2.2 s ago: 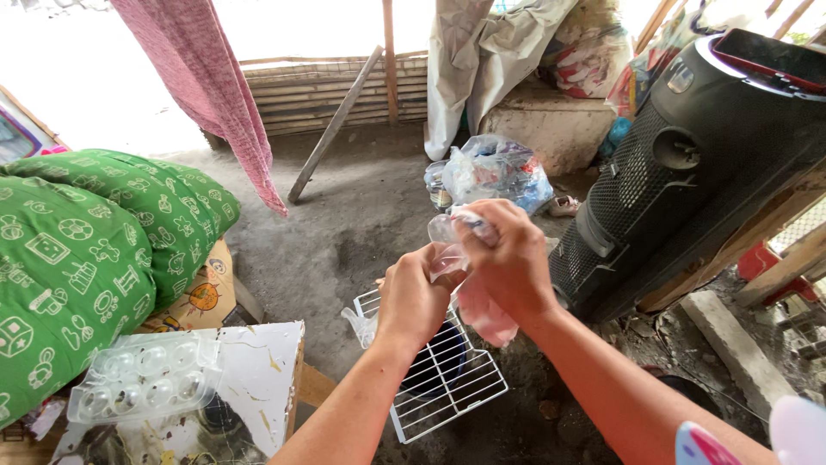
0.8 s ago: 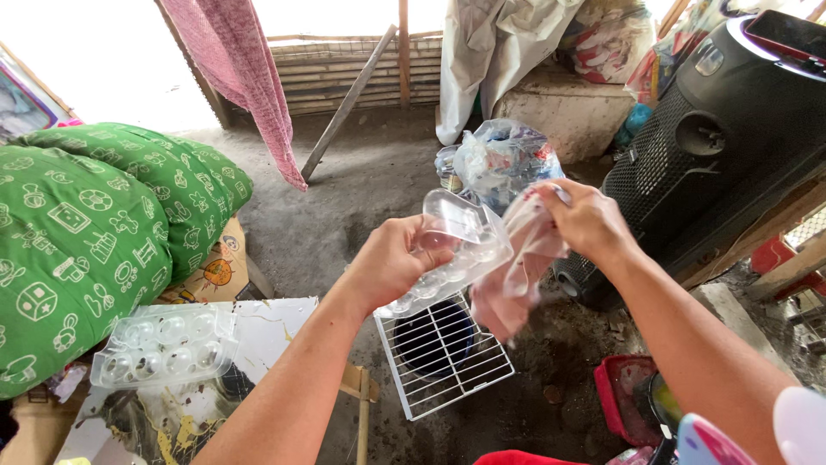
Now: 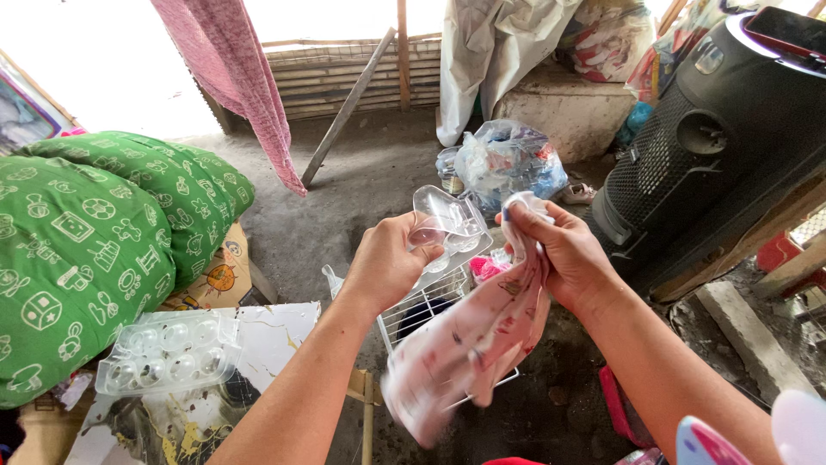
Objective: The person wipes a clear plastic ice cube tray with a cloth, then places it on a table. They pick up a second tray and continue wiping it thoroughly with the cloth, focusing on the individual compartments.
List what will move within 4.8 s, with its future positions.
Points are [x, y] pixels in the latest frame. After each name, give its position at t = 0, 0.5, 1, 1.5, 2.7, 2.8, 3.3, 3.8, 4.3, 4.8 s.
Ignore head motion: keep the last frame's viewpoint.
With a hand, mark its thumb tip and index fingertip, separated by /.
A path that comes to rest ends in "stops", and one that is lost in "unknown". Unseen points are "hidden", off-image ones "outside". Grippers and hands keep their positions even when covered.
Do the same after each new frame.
clear plastic tray with round compartments: [436, 245] [432, 241] [432, 245] [432, 243] [359, 280] [357, 289] [437, 237] stops
pink patterned cloth: [475, 329] [518, 286] [480, 332] [490, 286] [476, 304] [468, 306] [503, 273] [500, 312] [497, 264] [493, 337]
right hand: [519, 208]/[513, 210] [479, 219]/[473, 216] [475, 212]/[481, 217] [476, 216]/[480, 209] [461, 227]/[463, 217] [470, 216]/[469, 209] [483, 207]/[480, 194] [484, 203]/[479, 189] [471, 204]/[468, 197] [485, 232]/[482, 233]

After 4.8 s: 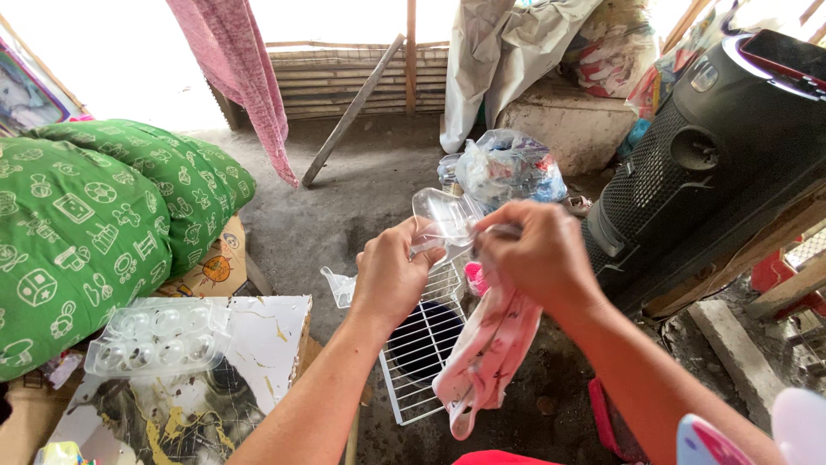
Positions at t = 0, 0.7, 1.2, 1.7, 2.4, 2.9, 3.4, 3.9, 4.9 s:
clear plastic tray with round compartments: [434, 235] [438, 235] [443, 238] [471, 240] [456, 240] [461, 251] [470, 251] [462, 252] [443, 239]
pink patterned cloth: [488, 338] [479, 286] [478, 297] [498, 322] [450, 324] [547, 262] [461, 321] [591, 243] [465, 261]
left hand: [445, 250]/[439, 233] [450, 256]/[445, 233] [453, 258]/[451, 240] [476, 252]/[402, 183] [478, 254]/[456, 230] [449, 277]/[434, 255] [448, 283]/[433, 261] [428, 289]/[416, 273] [442, 268]/[421, 250]
right hand: [484, 235]/[482, 236] [494, 205]/[491, 206] [492, 201]/[487, 198] [525, 187]/[516, 188] [461, 219]/[465, 216] [487, 212]/[482, 213] [520, 202]/[518, 206] [590, 177]/[596, 180] [472, 243]/[463, 262]

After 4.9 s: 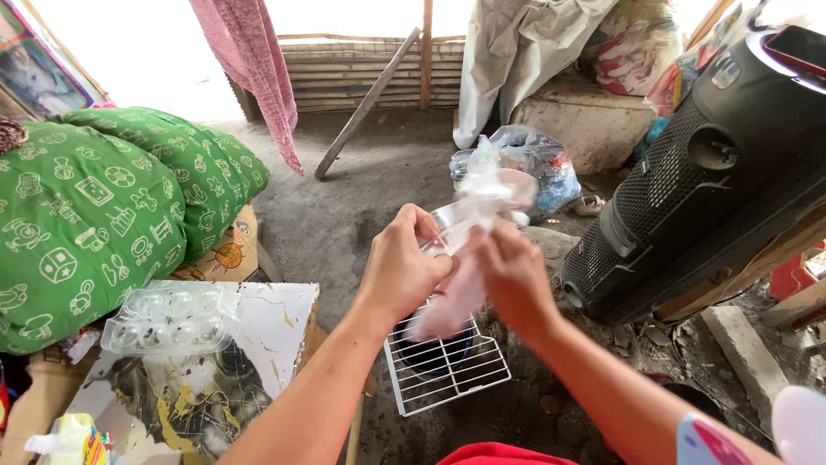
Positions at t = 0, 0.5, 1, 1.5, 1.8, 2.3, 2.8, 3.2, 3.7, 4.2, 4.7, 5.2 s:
clear plastic tray with round compartments: [449, 229] [466, 236] [481, 243] [488, 249] [473, 253] [467, 276] [469, 281] [466, 269] [464, 252] [463, 264] [466, 263] [468, 270]
pink patterned cloth: [471, 252] [497, 246] [522, 259] [533, 279] [537, 274] [540, 217] [507, 299] [571, 274] [515, 332] [506, 307] [533, 340] [544, 357]
left hand: [447, 258]/[427, 239] [455, 248]/[435, 223] [439, 276]/[424, 257] [453, 296]/[447, 238] [490, 254]/[472, 207] [480, 271]/[456, 227] [460, 274]/[447, 237] [444, 263]/[433, 237] [455, 270]/[439, 241] [456, 287]/[445, 256] [456, 289]/[445, 259] [457, 295]/[445, 266]
right hand: [478, 234]/[469, 253] [444, 259]/[439, 234] [543, 210]/[522, 204] [558, 180]/[527, 184] [509, 184]/[489, 184] [511, 225]/[499, 220] [519, 227]/[519, 229] [532, 193]/[540, 198] [490, 229]/[497, 226] [493, 229]/[495, 229] [493, 233]/[502, 233] [499, 249]/[515, 248]

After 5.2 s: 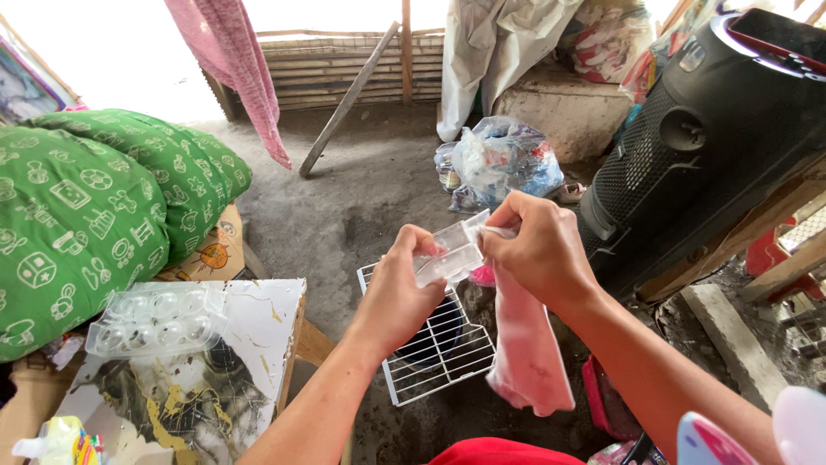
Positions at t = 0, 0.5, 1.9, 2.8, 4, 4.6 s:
clear plastic tray with round compartments: [452, 254] [446, 250] [447, 271] [451, 249] [457, 255] [457, 251]
pink patterned cloth: [527, 336] [479, 307] [496, 320] [491, 294] [477, 321] [530, 311]
left hand: [441, 279]/[429, 251] [437, 272]/[426, 244] [433, 296]/[438, 261] [427, 276]/[414, 249] [451, 270]/[448, 241] [436, 271]/[426, 249]
right hand: [481, 234]/[497, 232] [475, 230]/[481, 225] [479, 242]/[486, 239] [499, 216]/[500, 207] [478, 216]/[479, 208] [536, 208]/[529, 205]

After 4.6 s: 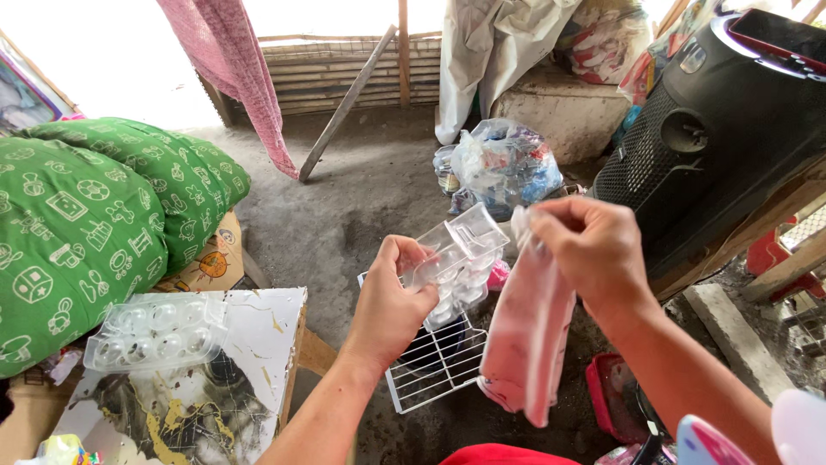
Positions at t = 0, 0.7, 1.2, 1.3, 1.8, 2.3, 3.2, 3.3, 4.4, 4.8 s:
clear plastic tray with round compartments: [454, 262] [448, 257] [452, 266] [459, 269] [476, 281] [462, 276] [466, 261] [471, 262] [464, 276] [472, 287]
pink patterned cloth: [529, 320] [491, 366] [510, 281] [500, 298] [496, 253] [499, 232] [559, 229] [530, 211] [534, 296] [535, 317]
left hand: [434, 282]/[423, 260] [427, 290]/[417, 267] [431, 297]/[423, 274] [435, 300]/[422, 279] [478, 314]/[453, 272] [451, 304]/[433, 278] [431, 285]/[414, 276] [438, 283]/[420, 273] [451, 284]/[424, 250] [452, 286]/[431, 255]
right hand: [532, 217]/[525, 214] [488, 276]/[490, 270] [485, 236]/[481, 236] [498, 221]/[490, 219] [501, 225]/[480, 232] [513, 223]/[509, 225] [577, 176]/[577, 183] [524, 187]/[535, 190] [491, 221]/[497, 219] [465, 237]/[465, 230]

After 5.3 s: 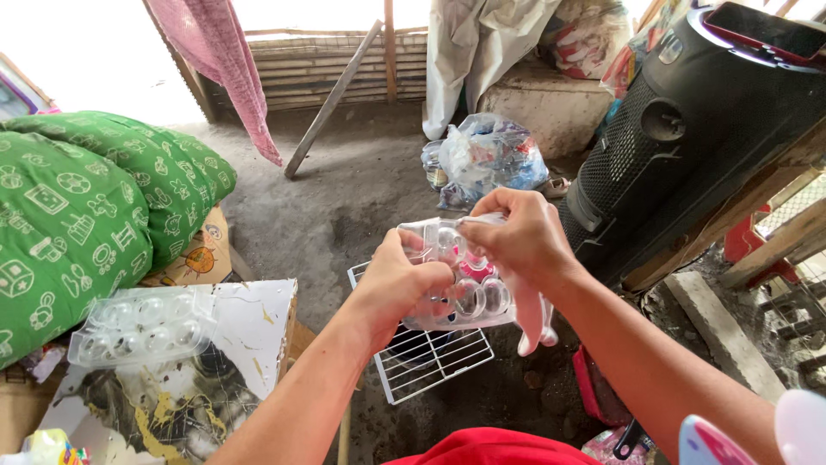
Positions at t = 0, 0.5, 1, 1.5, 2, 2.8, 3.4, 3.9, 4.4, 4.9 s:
clear plastic tray with round compartments: [467, 274] [459, 277] [459, 259] [469, 251] [474, 246] [467, 239] [462, 236] [479, 228] [494, 236] [487, 236]
pink patterned cloth: [529, 300] [513, 314] [503, 269] [518, 245] [487, 306] [463, 320] [517, 321] [467, 319] [480, 329] [450, 313]
left hand: [446, 274]/[425, 244] [454, 271]/[431, 246] [438, 245]/[424, 230] [426, 232]/[412, 224] [382, 211]/[414, 213] [392, 206]/[419, 206] [376, 204]/[407, 205] [388, 196]/[428, 205] [400, 207]/[435, 215] [399, 205]/[428, 204]
right hand: [464, 225]/[476, 221] [451, 218]/[467, 200] [489, 191]/[480, 182] [512, 146]/[505, 145] [416, 224]/[420, 208] [431, 206]/[431, 193] [477, 241]/[471, 233] [433, 222]/[426, 200] [437, 253]/[421, 242] [427, 259]/[428, 244]

